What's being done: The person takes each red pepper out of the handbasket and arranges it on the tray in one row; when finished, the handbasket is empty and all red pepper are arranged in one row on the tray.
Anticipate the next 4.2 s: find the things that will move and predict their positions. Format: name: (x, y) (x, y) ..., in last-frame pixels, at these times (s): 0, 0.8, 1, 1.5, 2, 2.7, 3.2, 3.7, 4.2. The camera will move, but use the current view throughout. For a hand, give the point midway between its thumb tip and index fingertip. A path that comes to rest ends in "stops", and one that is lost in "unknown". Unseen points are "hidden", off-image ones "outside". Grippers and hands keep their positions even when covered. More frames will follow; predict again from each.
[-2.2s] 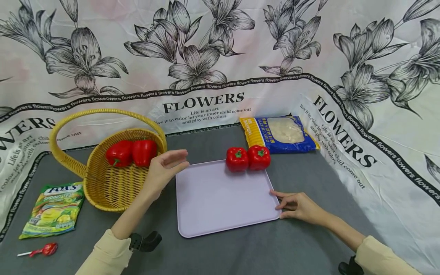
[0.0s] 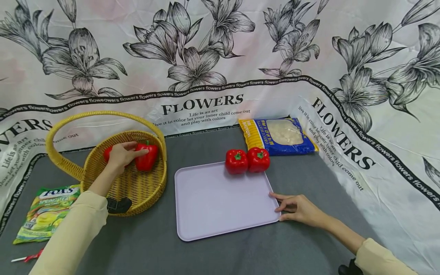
red bell pepper: (146, 157) (144, 163) (142, 164) (140, 165) (135, 164) (134, 169) (133, 170) (133, 173) (147, 172)
left hand: (147, 145) (145, 158) (147, 160) (146, 162) (139, 162) (139, 165) (136, 166) (136, 168) (151, 166)

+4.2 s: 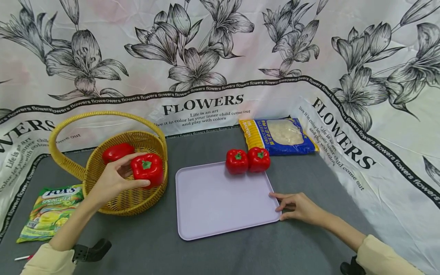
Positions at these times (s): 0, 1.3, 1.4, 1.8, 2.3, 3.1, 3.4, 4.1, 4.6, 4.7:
red bell pepper: (148, 170) (205, 176) (206, 176) (207, 170) (208, 164) (213, 163) stops
left hand: (151, 166) (211, 175) (211, 175) (212, 169) (213, 162) (219, 161) (220, 161) (219, 159) stops

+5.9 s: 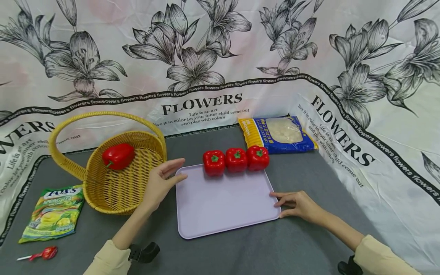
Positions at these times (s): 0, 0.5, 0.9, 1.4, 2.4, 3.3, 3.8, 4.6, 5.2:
red bell pepper: (119, 156) (119, 156) (119, 156) (120, 156) (131, 156) (135, 175) (139, 177) (134, 166) (132, 164)
left hand: (189, 168) (161, 170) (131, 165) (121, 152) (131, 160) (138, 177) (147, 177) (141, 163) (138, 160)

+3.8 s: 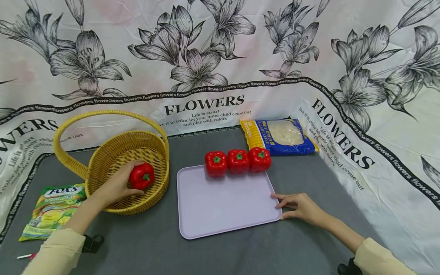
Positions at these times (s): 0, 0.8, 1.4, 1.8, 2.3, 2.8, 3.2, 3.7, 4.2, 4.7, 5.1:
red bell pepper: (142, 176) (136, 165) (135, 163) (132, 165) (138, 170) (173, 181) (193, 187) (197, 183) (195, 176) (194, 168) (194, 168)
left hand: (149, 177) (143, 163) (140, 160) (137, 161) (143, 165) (178, 178) (198, 183) (202, 180) (199, 172) (199, 165) (198, 167)

